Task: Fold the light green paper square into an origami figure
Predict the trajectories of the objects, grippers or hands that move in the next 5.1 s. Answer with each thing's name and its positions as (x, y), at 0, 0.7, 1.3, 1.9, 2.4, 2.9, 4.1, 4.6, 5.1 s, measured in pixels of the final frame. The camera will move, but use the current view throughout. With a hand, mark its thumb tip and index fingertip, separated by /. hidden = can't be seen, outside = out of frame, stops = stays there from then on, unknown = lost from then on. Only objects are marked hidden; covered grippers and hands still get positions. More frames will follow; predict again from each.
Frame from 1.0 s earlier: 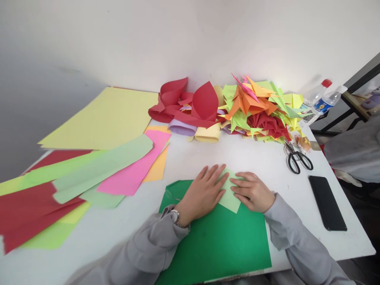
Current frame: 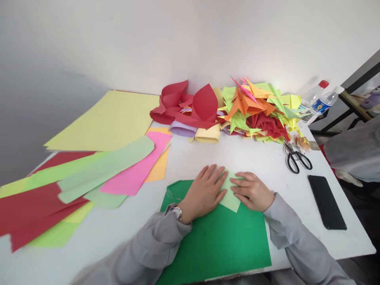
light green folded paper square: (229, 192) (229, 192) (229, 191) (228, 192) (229, 192) (231, 192) (234, 198) stops
left hand: (226, 190)/(228, 174) (230, 192)/(229, 174) (232, 192)/(229, 175) (231, 193)/(229, 176) (231, 194)/(229, 175) (231, 194)/(230, 175) (231, 203)/(235, 198) (237, 210)/(238, 211) (237, 208)/(235, 212)
right hand: (235, 194)/(230, 191) (235, 194)/(230, 191) (235, 194)/(230, 191) (234, 197)/(230, 192) (232, 196)/(230, 192) (239, 201)/(238, 201) (240, 192)/(237, 180) (239, 213)/(235, 180) (239, 206)/(234, 180)

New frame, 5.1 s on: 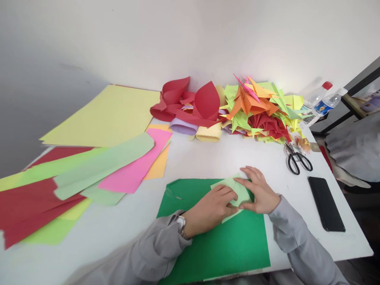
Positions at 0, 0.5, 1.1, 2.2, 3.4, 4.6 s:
light green folded paper square: (233, 196) (233, 196) (233, 196) (231, 186) stops
left hand: (237, 207)/(234, 212) (237, 209)/(237, 212) (237, 210)/(237, 213) (230, 202)/(233, 202) (231, 209)/(235, 205) (229, 214)/(233, 206)
right hand: (239, 206)/(235, 180) (239, 185)/(234, 172) (237, 172)/(235, 164) (237, 195)/(235, 168) (241, 170)/(237, 162) (242, 168)/(236, 168)

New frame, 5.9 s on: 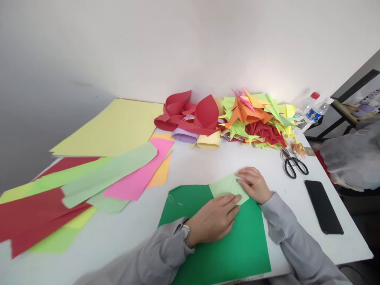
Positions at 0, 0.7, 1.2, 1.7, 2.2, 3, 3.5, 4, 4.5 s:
light green folded paper square: (229, 190) (228, 195) (230, 193) (229, 189) (233, 213) (230, 199) (231, 204) (233, 209) (231, 213)
left hand: (236, 218)/(242, 209) (227, 208)/(225, 200) (231, 214)/(232, 201) (220, 202)/(232, 195) (223, 203)/(232, 211) (225, 190)/(225, 188) (227, 193)/(224, 198) (229, 198)/(227, 199) (230, 198)/(228, 203)
right hand: (239, 180)/(235, 176) (230, 204)/(229, 197) (238, 189)/(231, 185) (239, 190)/(232, 182) (234, 195)/(234, 174) (236, 190)/(236, 189) (231, 195)/(237, 198) (230, 196)/(233, 199) (231, 200)/(238, 203)

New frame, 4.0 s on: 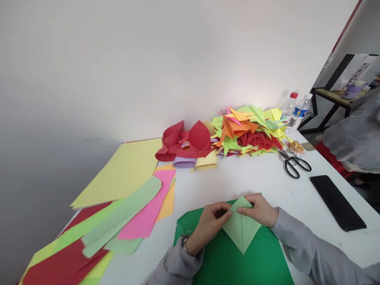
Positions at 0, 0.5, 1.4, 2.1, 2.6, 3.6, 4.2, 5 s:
light green folded paper square: (241, 224) (240, 229) (242, 231) (240, 226) (240, 224) (238, 227) (237, 231) (235, 228)
right hand: (236, 211)/(240, 213) (238, 215)/(246, 217) (237, 217)/(246, 218) (238, 216)/(245, 217) (239, 214)/(239, 215) (237, 215)/(249, 215) (237, 217)/(248, 218) (238, 213)/(246, 215)

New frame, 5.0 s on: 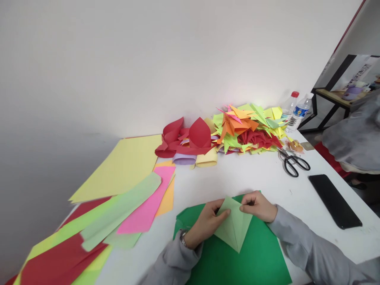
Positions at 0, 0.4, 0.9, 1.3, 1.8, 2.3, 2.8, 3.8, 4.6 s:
light green folded paper square: (234, 224) (233, 223) (232, 218) (231, 212) (234, 210) (233, 217) (234, 221) (232, 200) (235, 219)
left hand: (232, 210)/(235, 211) (232, 208)/(232, 209) (232, 205)/(230, 208) (229, 202)/(228, 202) (230, 205)/(229, 206) (224, 204)/(227, 202) (225, 204)/(229, 206) (221, 197)/(223, 190) (223, 204)/(225, 207)
right hand: (237, 210)/(245, 212) (239, 204)/(247, 209) (236, 208)/(250, 210) (235, 212)/(240, 206) (241, 195)/(242, 195) (238, 201)/(238, 204) (240, 202)/(235, 206) (245, 190)/(244, 190) (240, 201)/(238, 204)

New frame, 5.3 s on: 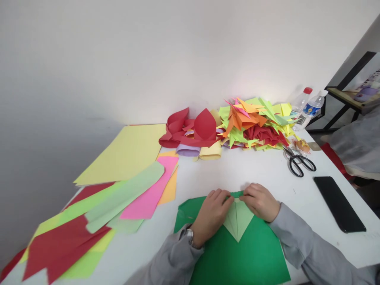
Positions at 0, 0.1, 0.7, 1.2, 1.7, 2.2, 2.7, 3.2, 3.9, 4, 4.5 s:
left hand: (229, 200)/(232, 201) (232, 206)/(235, 206) (235, 221)/(240, 208) (233, 218)/(238, 207) (234, 218)/(242, 206) (238, 217)/(243, 208) (237, 219)/(242, 208) (233, 220)/(238, 208) (231, 217)/(241, 201) stops
right hand: (243, 198)/(239, 201) (240, 200)/(241, 203) (239, 204)/(237, 203) (249, 198)/(247, 199) (248, 198)/(243, 181) (252, 197)/(244, 180) (247, 195)/(245, 179) (247, 195)/(244, 180) (243, 196)/(243, 180) (243, 196)/(243, 180) (252, 195)/(243, 180)

